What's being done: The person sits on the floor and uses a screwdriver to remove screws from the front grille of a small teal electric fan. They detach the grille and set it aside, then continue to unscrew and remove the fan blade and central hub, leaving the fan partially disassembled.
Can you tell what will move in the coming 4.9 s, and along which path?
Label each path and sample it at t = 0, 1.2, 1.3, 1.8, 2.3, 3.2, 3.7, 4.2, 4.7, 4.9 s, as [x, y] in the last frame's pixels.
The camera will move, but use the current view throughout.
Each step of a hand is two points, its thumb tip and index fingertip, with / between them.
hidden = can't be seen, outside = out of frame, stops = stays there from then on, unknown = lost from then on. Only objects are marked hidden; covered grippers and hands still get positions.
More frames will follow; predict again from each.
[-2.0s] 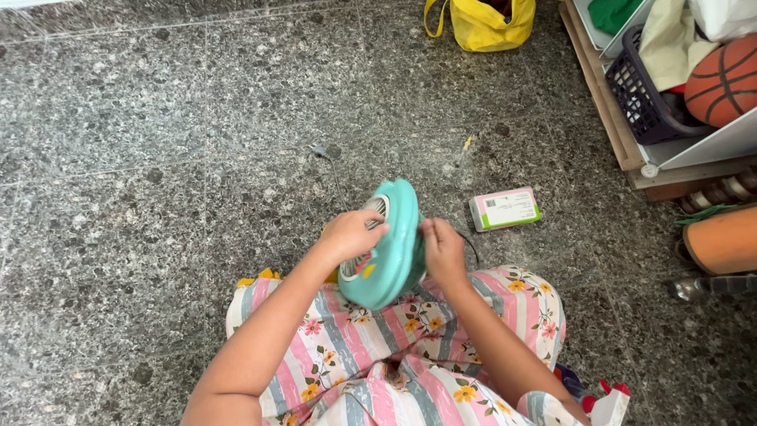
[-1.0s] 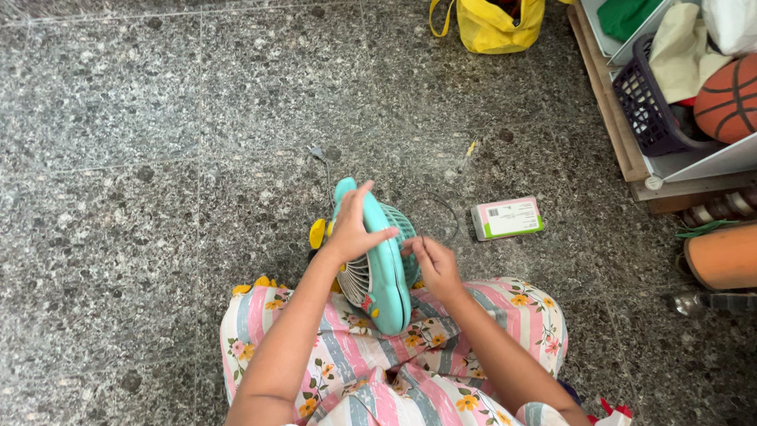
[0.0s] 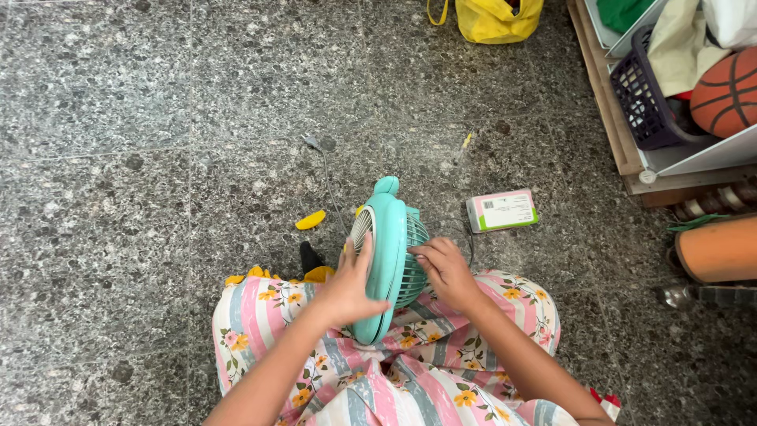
small teal electric fan: [387, 258] [391, 261] [390, 261] [387, 257] [390, 263] [395, 263] [409, 253] [401, 249] stops
screwdriver with yellowish handle: [414, 254] [400, 365] [404, 359] [398, 360] [422, 349] [410, 274] [457, 276] [449, 273] stops
left hand: [387, 309]/[363, 232] [377, 292]/[361, 285] [377, 291]/[361, 285] [381, 296]/[360, 295] [373, 293]/[363, 281] [374, 291]/[366, 250] [388, 267]/[389, 242] [376, 260]/[385, 231] stops
right hand: [419, 258]/[413, 251] [395, 350]/[375, 340] [402, 345]/[377, 337] [411, 352]/[399, 338] [415, 323]/[406, 316] [404, 278]/[402, 269] [461, 281]/[458, 272] [452, 278]/[447, 267] stops

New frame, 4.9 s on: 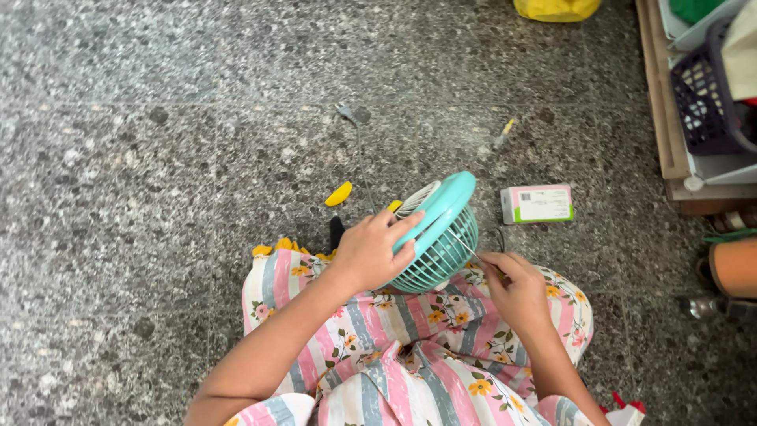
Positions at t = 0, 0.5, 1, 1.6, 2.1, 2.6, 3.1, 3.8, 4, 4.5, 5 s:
small teal electric fan: [434, 234] [434, 231] [433, 229] [432, 231] [429, 229] [427, 223] [424, 206] [422, 199] stops
screwdriver with yellowish handle: [479, 258] [479, 257] [477, 260] [468, 257] [476, 253] [471, 261] [474, 241] [475, 259] [469, 238] [472, 258] [467, 238]
left hand: [412, 245]/[419, 214] [415, 247]/[423, 215] [414, 249]/[424, 216] [413, 248]/[424, 217] [411, 243]/[421, 212] [408, 239]/[417, 210] [404, 229]/[413, 201] [401, 224]/[409, 194] stops
right hand: [485, 265]/[481, 253] [484, 266]/[480, 255] [482, 270]/[481, 262] [470, 269]/[471, 255] [482, 267]/[479, 250] [485, 271]/[472, 258] [482, 254]/[478, 239] [482, 271]/[477, 252] [477, 247]/[474, 233] [487, 271]/[475, 256] [476, 248]/[471, 231]

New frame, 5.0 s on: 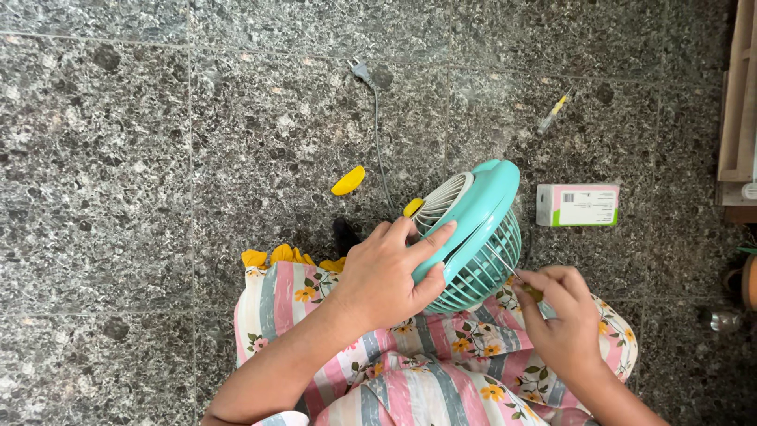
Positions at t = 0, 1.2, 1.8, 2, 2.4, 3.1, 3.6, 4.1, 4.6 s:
right hand: [524, 290]/[522, 271] [520, 307]/[517, 278] [532, 289]/[513, 277] [537, 296]/[516, 272] [523, 298]/[522, 274] [522, 307]/[515, 280] [525, 296]/[527, 282] [521, 298]/[525, 287] [520, 312]/[527, 296]

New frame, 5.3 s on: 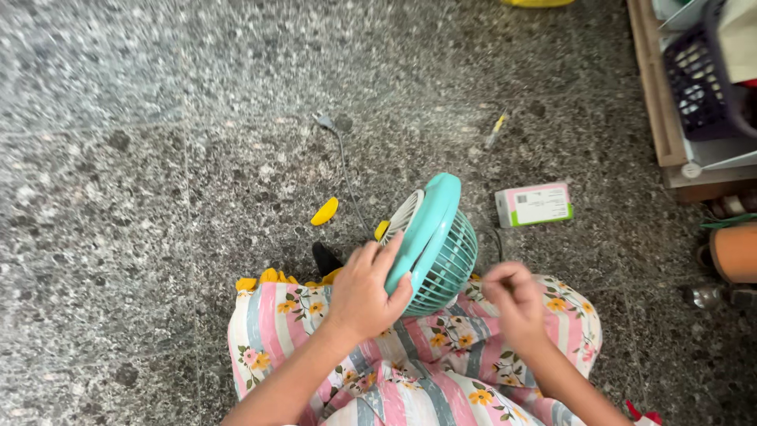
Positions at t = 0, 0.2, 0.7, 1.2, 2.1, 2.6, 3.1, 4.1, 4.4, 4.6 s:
small teal electric fan: [431, 245] [437, 260] [443, 275] [451, 277] [430, 280] [442, 287] [447, 292] [453, 267] [461, 271] [466, 273]
screwdriver with yellowish handle: [483, 279] [444, 348] [439, 355] [454, 376] [456, 399] [494, 269] [497, 274] [491, 252] [500, 253] [498, 251]
left hand: [406, 278]/[396, 234] [419, 299]/[406, 254] [406, 304]/[409, 264] [405, 328]/[428, 288] [455, 258]/[436, 213] [439, 283]/[430, 229] [444, 294]/[433, 237] [446, 283]/[446, 219] [454, 280]/[453, 225] [491, 267]/[500, 244]
right hand: [484, 286]/[484, 281] [455, 307]/[432, 288] [433, 319]/[415, 298] [437, 342]/[427, 331] [450, 364]/[444, 349] [500, 281]/[495, 266] [499, 280]/[495, 267] [505, 262]/[483, 248] stops

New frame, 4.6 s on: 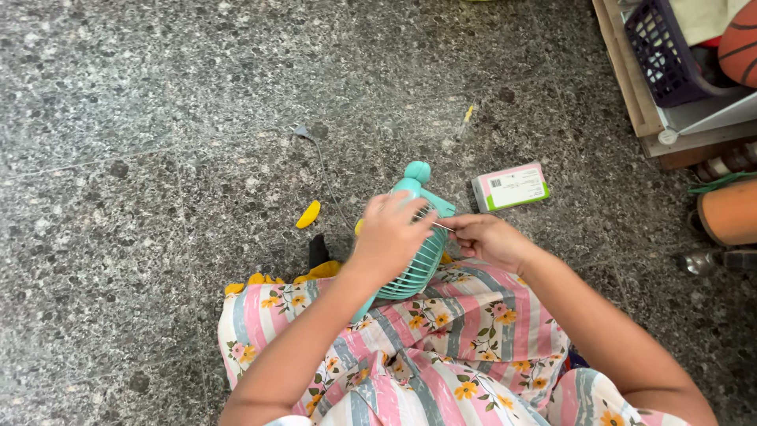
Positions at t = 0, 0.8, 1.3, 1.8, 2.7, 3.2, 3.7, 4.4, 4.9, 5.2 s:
small teal electric fan: [405, 246] [391, 224] [390, 231] [388, 250] [384, 250] [386, 253] [385, 252] [385, 251] [393, 248] [393, 251]
screwdriver with yellowish handle: [448, 228] [430, 227] [437, 211] [442, 223] [438, 218] [441, 231] [437, 227] [424, 245] [413, 259] [401, 272]
left hand: [427, 237]/[430, 214] [397, 242]/[354, 199] [386, 222]/[359, 192] [387, 225]/[374, 205] [380, 228]/[372, 206] [387, 233]/[379, 209] [384, 229]/[375, 207] [383, 231]/[374, 206] [392, 291]/[372, 222] [394, 310]/[369, 223]
right hand: [459, 233]/[438, 224] [443, 224]/[434, 233] [446, 223]/[439, 202] [457, 225]/[449, 228] [454, 231]/[442, 220] [454, 245]/[442, 229] [448, 237]/[437, 226] [468, 237]/[463, 229] [403, 254]/[409, 211] [390, 301]/[415, 216]

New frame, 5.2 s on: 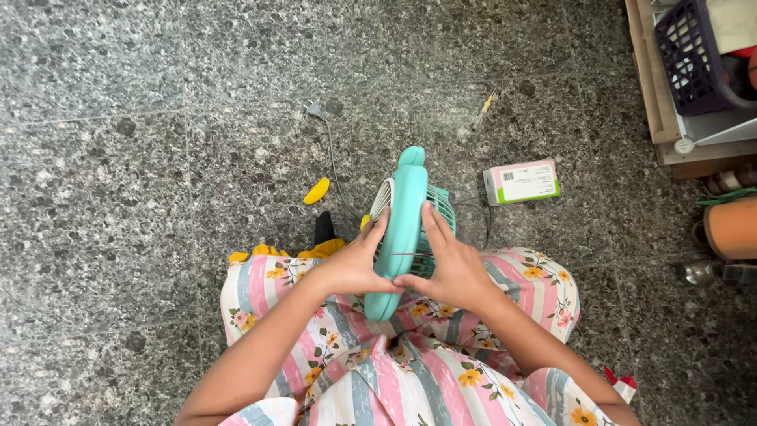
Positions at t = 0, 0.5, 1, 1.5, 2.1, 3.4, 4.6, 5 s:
small teal electric fan: [405, 233] [406, 227] [397, 225] [394, 221] [389, 219] [394, 211] [409, 205] [417, 239]
screwdriver with yellowish handle: [412, 254] hidden hidden hidden hidden [400, 243] [392, 286] [397, 315]
left hand: [400, 291]/[382, 204] [380, 307]/[376, 216] [384, 273]/[372, 201] [421, 251]/[398, 229] [393, 239]/[375, 228] [384, 283]/[367, 216] [371, 268]/[379, 229] [357, 284]/[393, 258]
right hand: [398, 282]/[430, 200] [400, 280]/[427, 210] [406, 256]/[428, 191] [429, 226]/[440, 190] [414, 244]/[421, 194] [391, 266]/[403, 229] [401, 278]/[386, 259] [405, 296]/[396, 286]

